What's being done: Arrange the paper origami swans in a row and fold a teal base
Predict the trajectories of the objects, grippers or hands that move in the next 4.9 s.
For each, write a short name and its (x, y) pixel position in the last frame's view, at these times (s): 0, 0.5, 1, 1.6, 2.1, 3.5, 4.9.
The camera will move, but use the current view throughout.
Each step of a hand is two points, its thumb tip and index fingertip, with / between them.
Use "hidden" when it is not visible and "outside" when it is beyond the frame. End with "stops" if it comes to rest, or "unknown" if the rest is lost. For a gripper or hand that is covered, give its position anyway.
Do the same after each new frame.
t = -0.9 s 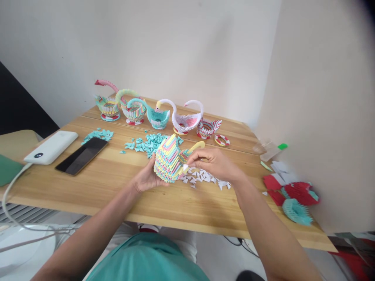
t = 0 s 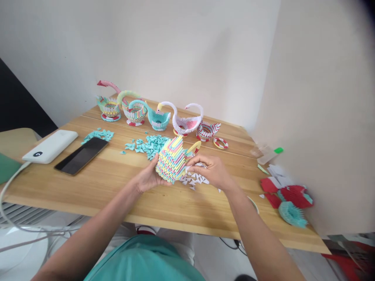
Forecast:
multicolored origami swan with yellow neck and red beak: (172, 162) (173, 162) (175, 163) (178, 165) (177, 162) (170, 155) (186, 158)
left hand: (160, 155)/(176, 160) (163, 155)/(178, 160) (165, 156)/(178, 162) (170, 157)/(179, 163) (168, 154)/(175, 155) (157, 147)/(171, 149) (186, 175)/(173, 137)
right hand: (186, 167)/(187, 169) (189, 169)/(191, 169) (190, 172)/(192, 173) (193, 175)/(194, 176) (189, 171)/(190, 172) (179, 163)/(178, 161) (194, 181)/(186, 165)

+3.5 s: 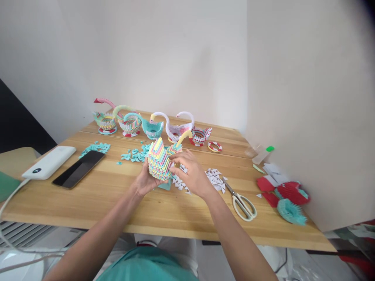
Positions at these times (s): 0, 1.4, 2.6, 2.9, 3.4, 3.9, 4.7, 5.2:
multicolored origami swan with yellow neck and red beak: (162, 162) (175, 162) (169, 157) (171, 158) (177, 157) (194, 150) (225, 136) (221, 140)
left hand: (150, 154)/(165, 156) (174, 178)/(164, 144) (169, 168)/(157, 144) (172, 170)/(158, 145) (175, 172)/(162, 140) (194, 158)/(184, 134) (220, 129)/(220, 128) (216, 133)/(213, 132)
right hand: (169, 167)/(168, 166) (181, 183)/(176, 169) (173, 176)/(179, 152) (173, 176)/(179, 156) (183, 172)/(187, 148) (200, 161)/(203, 143) (228, 139)/(229, 132) (225, 144)/(225, 137)

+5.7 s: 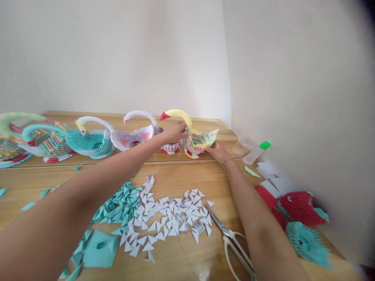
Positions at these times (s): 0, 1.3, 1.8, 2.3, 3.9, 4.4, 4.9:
left hand: (188, 133)/(186, 132) (156, 183)/(162, 149) (76, 247)/(101, 194) (22, 272)/(59, 233) (188, 137)/(188, 124) stops
right hand: (203, 147)/(203, 136) (196, 158)/(196, 143) (198, 159)/(199, 144) (214, 176)/(224, 154) (201, 149)/(206, 133) unknown

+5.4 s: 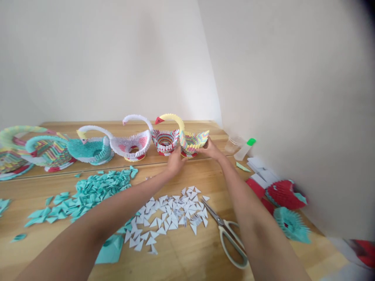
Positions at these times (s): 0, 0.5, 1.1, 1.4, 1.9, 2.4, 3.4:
left hand: (186, 159)/(184, 149) (187, 156)/(182, 144) (188, 156)/(183, 147) (188, 156)/(184, 149) (186, 158)/(182, 144) (168, 170)/(168, 154) (22, 166)/(32, 159)
right hand: (194, 150)/(197, 137) (195, 149)/(198, 135) (195, 150)/(197, 135) (195, 150)/(197, 136) (197, 151)/(201, 133) (204, 157)/(209, 134) (101, 178)/(98, 164)

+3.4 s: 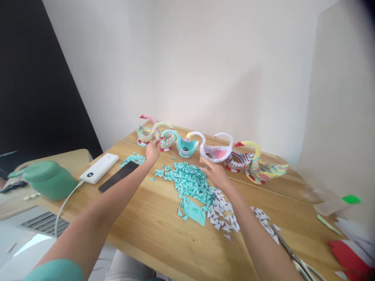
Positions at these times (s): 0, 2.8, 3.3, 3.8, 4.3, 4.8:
left hand: (159, 143)/(161, 140) (140, 129)/(142, 130) unknown

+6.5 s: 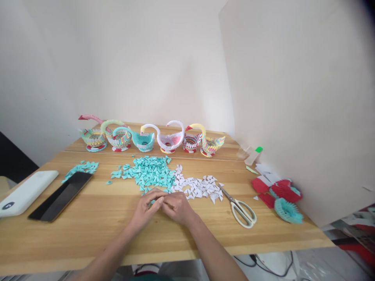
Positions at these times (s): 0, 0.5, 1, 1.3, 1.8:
left hand: (164, 197)/(168, 199) (164, 151)/(165, 143) (203, 155)/(204, 154) (202, 156)/(204, 151) (205, 158)/(209, 159)
right hand: (160, 201)/(163, 210) (232, 147)/(223, 151) (226, 142)/(228, 139) (218, 145)/(225, 136) (215, 147)/(218, 138)

